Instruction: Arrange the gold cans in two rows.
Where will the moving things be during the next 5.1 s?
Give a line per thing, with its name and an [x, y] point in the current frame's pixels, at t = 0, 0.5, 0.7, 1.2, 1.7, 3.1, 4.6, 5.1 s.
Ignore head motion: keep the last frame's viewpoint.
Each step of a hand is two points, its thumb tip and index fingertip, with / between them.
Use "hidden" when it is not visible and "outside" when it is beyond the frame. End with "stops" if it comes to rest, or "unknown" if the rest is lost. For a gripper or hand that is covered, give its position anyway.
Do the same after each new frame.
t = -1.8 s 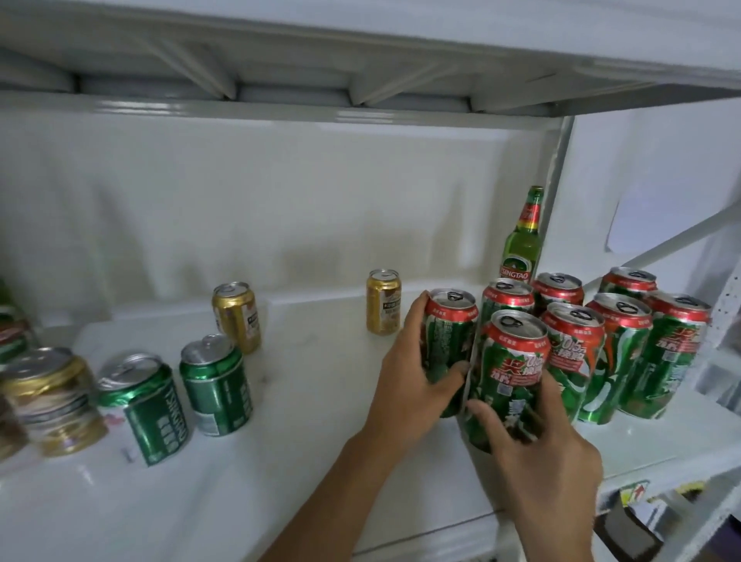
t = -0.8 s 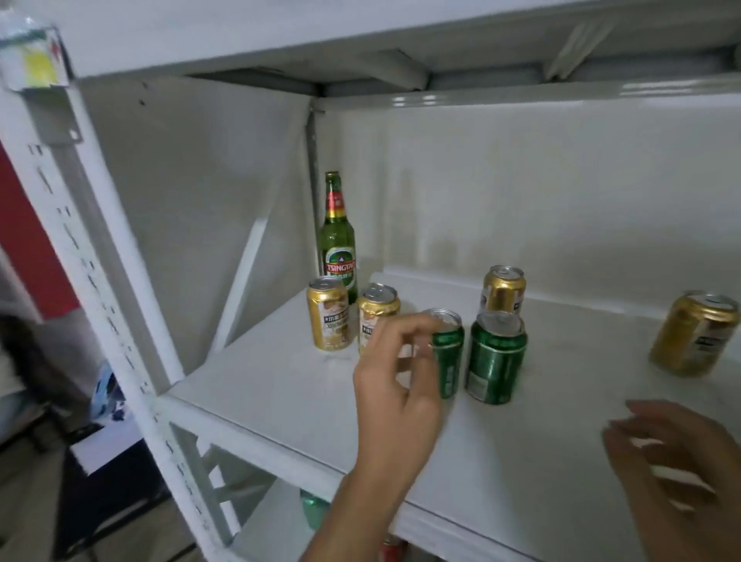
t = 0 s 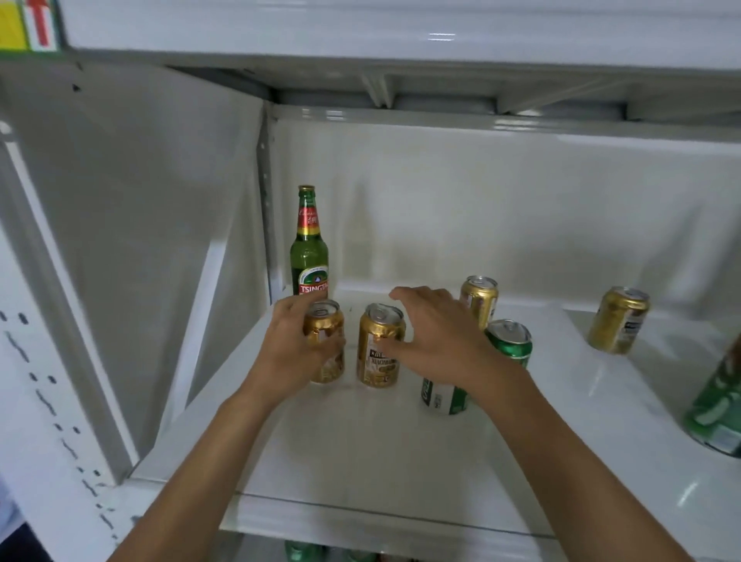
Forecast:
gold beer can: [324, 341] [325, 341] [316, 341] [286, 346] [287, 337] stops
gold beer can: [380, 345] [378, 345] [373, 345] [339, 342] [348, 334] stops
gold beer can: [478, 301] [478, 301] [478, 301] [478, 301] [478, 301] [313, 296] [251, 384] [251, 384]
gold beer can: [618, 320] [618, 320] [618, 320] [618, 320] [618, 320] [422, 289] [336, 375] [336, 375]
short green Tsingtao can: [446, 385] [446, 385] [446, 385] [446, 385] [446, 385] [446, 385] [459, 371] [442, 381]
short green Tsingtao can: [507, 348] [507, 348] [507, 348] [507, 348] [507, 348] [507, 348] [502, 363] [504, 375]
left hand: [339, 341]/[328, 296] [336, 349]/[327, 302] [330, 345]/[320, 299] [298, 355]/[290, 306] [462, 277]/[475, 259] [337, 301]/[327, 246] [491, 376]/[485, 317] [472, 384]/[467, 330]
right hand: [377, 341]/[391, 297] [366, 357]/[384, 326] [363, 356]/[375, 327] [332, 354]/[335, 314] [592, 259]/[596, 252] [417, 279]/[425, 242] [497, 380]/[501, 328] [495, 389]/[506, 340]

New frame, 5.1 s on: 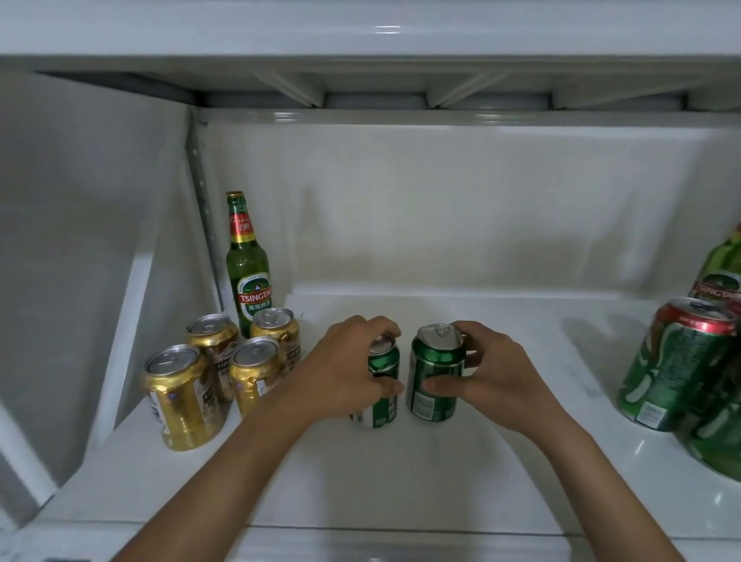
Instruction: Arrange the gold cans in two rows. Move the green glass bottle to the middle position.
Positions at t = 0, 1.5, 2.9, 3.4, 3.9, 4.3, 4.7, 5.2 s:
green glass Tsingtao bottle: [248, 268] [240, 271] [391, 240] [477, 303] [489, 306] [485, 301] stops
green glass Tsingtao bottle: [720, 272] [720, 272] [641, 225] [562, 315] [560, 317] [556, 328] stops
left hand: [403, 384]/[399, 329] [263, 286]/[246, 266] [399, 214]/[397, 201] [491, 267]/[490, 256] [504, 265]/[507, 256] unknown
right hand: [425, 387]/[436, 336] outside [672, 182]/[675, 158] [581, 247]/[573, 224] [580, 261]/[573, 237] unknown

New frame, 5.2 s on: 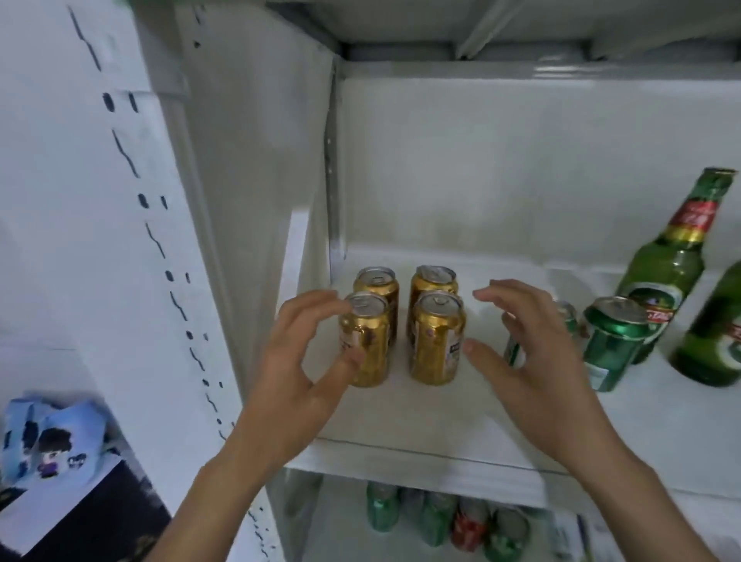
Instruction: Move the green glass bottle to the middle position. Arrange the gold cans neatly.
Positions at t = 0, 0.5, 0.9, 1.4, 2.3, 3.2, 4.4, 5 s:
gold beer can: [433, 286] [433, 286] [433, 286] [433, 286] [433, 286] [428, 288] [416, 295] [418, 296]
gold beer can: [437, 338] [437, 338] [438, 338] [440, 342] [425, 354] stops
left hand: [357, 350]/[352, 307] [363, 363]/[330, 294] [376, 373]/[336, 306] [388, 378]/[351, 321] [390, 385]/[353, 327] [392, 287]/[387, 263] [381, 256]/[393, 272] [361, 244]/[377, 261]
right hand: [466, 340]/[471, 297] [440, 360]/[469, 318] [424, 371]/[447, 331] [424, 376]/[456, 347] [393, 390]/[424, 352] [419, 287]/[420, 286] [405, 279]/[407, 296] [422, 258]/[420, 263]

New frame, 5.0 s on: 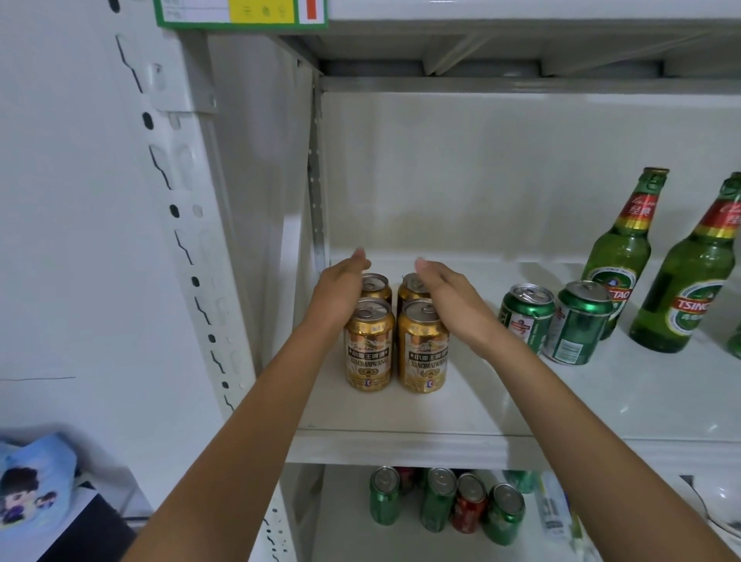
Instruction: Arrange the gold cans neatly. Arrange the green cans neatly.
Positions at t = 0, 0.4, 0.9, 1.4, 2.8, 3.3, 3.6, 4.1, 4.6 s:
short green Tsingtao can: [577, 322] [577, 322] [577, 322] [577, 322] [573, 330] [569, 331] [564, 331] [566, 333] [565, 338]
left hand: [360, 246]/[373, 261] [336, 288]/[374, 298] [348, 255]/[363, 243] [527, 301]/[532, 273] [561, 306]/[526, 289] [538, 310]/[519, 280] [534, 308]/[513, 273] [538, 310]/[534, 276] [578, 283]/[587, 258]
right hand: [419, 256]/[413, 261] [452, 286]/[405, 300] [474, 274]/[458, 261] [600, 311]/[606, 282] [585, 331]/[565, 283] [575, 327]/[564, 284] [576, 323]/[560, 285] [577, 328]/[563, 288] [698, 301]/[706, 270]

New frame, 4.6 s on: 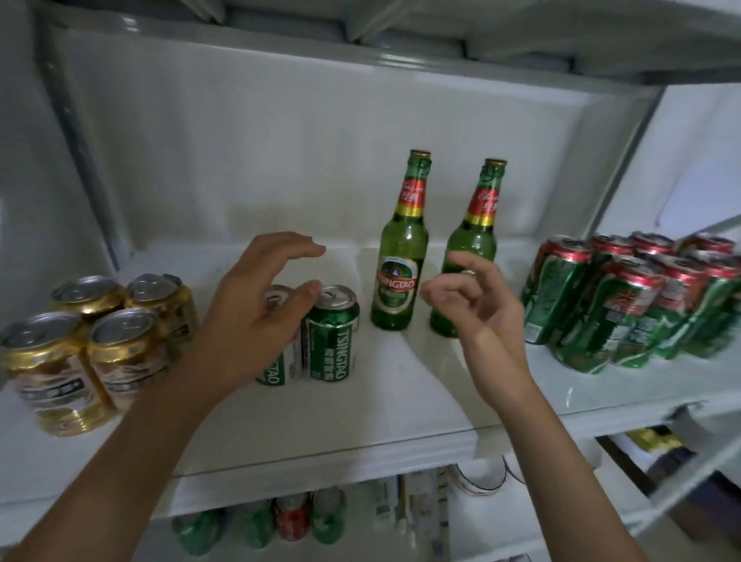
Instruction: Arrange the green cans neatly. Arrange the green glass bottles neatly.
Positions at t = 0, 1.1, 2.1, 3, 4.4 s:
green glass Tsingtao bottle: [403, 246] [403, 246] [407, 250] [365, 252] [374, 248]
green glass Tsingtao bottle: [471, 248] [471, 248] [469, 256] [409, 250] [417, 248]
left hand: [311, 282]/[321, 252] [658, 306]/[644, 256] [424, 220]/[412, 212] [384, 220]/[360, 214] [584, 258]/[578, 234]
right hand: [433, 294]/[446, 260] [688, 297]/[701, 260] [455, 285]/[464, 254] [396, 277]/[403, 246] [667, 277]/[644, 275]

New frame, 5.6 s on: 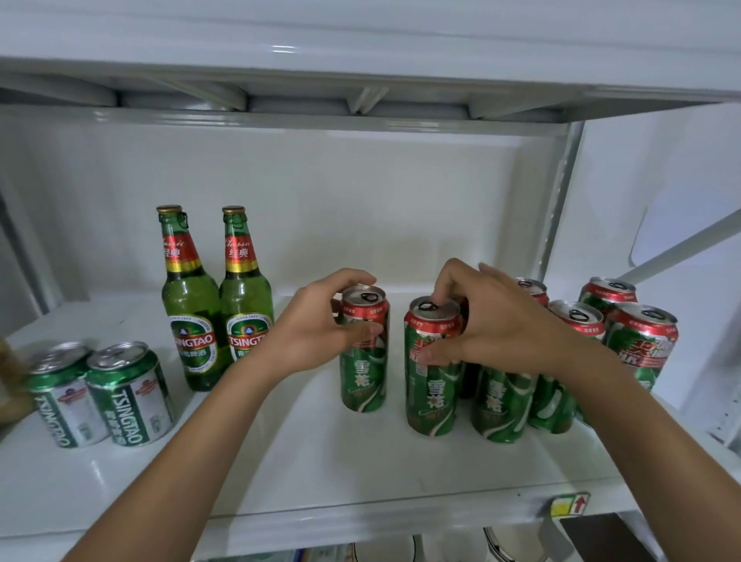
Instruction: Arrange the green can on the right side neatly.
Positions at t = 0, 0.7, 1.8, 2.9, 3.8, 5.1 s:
tall green can with red top: [364, 349] [352, 325] [355, 319] stops
tall green can with red top: [433, 366] [394, 322] [431, 315] stops
tall green can with red top: [461, 315] [461, 315] [461, 315] [458, 333] [437, 323] [450, 282]
tall green can with red top: [529, 292] [529, 292] [529, 292] [528, 295] [474, 314] [495, 277]
left hand: [376, 328]/[375, 282] [366, 299]/[362, 267] [458, 288]/[472, 269] [485, 300]/[469, 265] [463, 297]/[433, 281] [533, 347]/[525, 295]
right hand: [413, 359]/[438, 306] [388, 314]/[388, 286] [528, 278]/[505, 266] [513, 296]/[505, 281] [469, 283]/[454, 266] [564, 328]/[540, 300]

